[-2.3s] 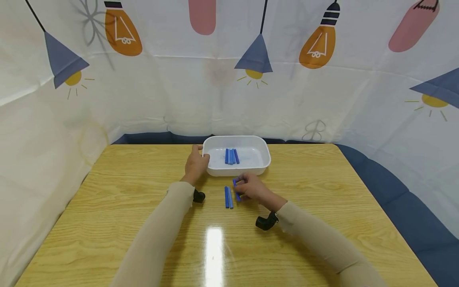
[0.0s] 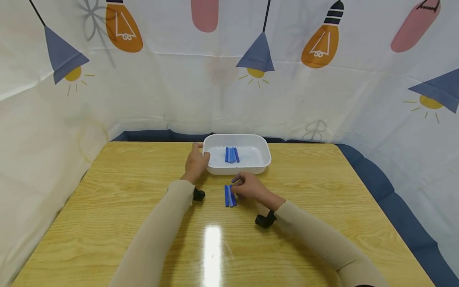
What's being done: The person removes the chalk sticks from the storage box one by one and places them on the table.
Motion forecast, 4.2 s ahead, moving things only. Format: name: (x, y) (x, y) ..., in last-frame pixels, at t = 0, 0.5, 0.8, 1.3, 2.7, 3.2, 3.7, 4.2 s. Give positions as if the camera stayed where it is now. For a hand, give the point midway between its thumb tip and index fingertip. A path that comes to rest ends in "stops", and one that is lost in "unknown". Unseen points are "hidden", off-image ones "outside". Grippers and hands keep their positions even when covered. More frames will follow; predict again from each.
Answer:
right hand: (232, 188) (230, 184) (232, 176) (235, 158) (236, 145) (235, 148) (237, 153) (237, 154)

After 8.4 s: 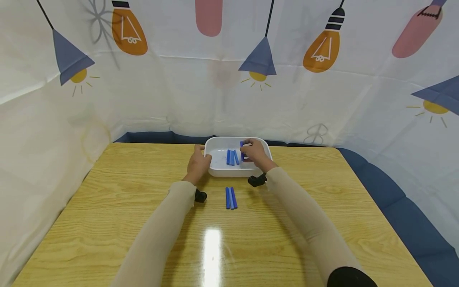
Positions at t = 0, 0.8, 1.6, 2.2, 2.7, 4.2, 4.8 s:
dark blue chalk stick: (242, 151) (241, 153) (240, 157) (242, 162) (241, 172) (238, 197) (237, 197)
right hand: (242, 146) (241, 148) (240, 152) (242, 158) (240, 168) (236, 194) (236, 190)

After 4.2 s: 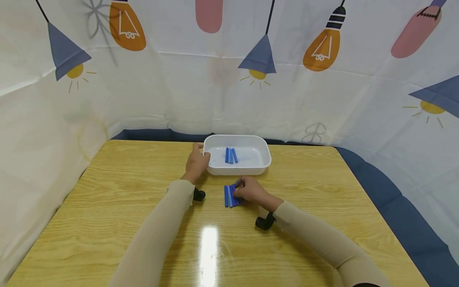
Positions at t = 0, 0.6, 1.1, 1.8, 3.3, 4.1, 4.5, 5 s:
right hand: (235, 193) (235, 189) (232, 183) (232, 168) (234, 148) (233, 143) stops

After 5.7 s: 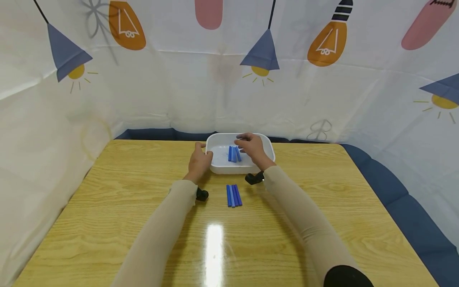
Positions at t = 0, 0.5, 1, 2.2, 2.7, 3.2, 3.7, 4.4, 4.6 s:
right hand: (236, 139) (235, 138) (235, 141) (238, 150) stops

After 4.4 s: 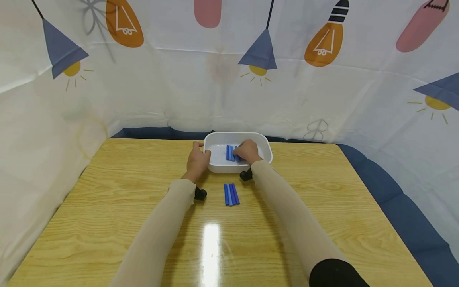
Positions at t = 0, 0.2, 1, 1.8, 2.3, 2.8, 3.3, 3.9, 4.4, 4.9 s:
light blue chalk stick: (237, 154) (237, 154) (238, 151) (238, 147) (239, 146) (242, 146) (243, 146) (244, 148) (242, 152) (241, 159)
right hand: (237, 153) (237, 152) (236, 148) (236, 143) (237, 142) (240, 142) (242, 142) (242, 143) (241, 147) (241, 153)

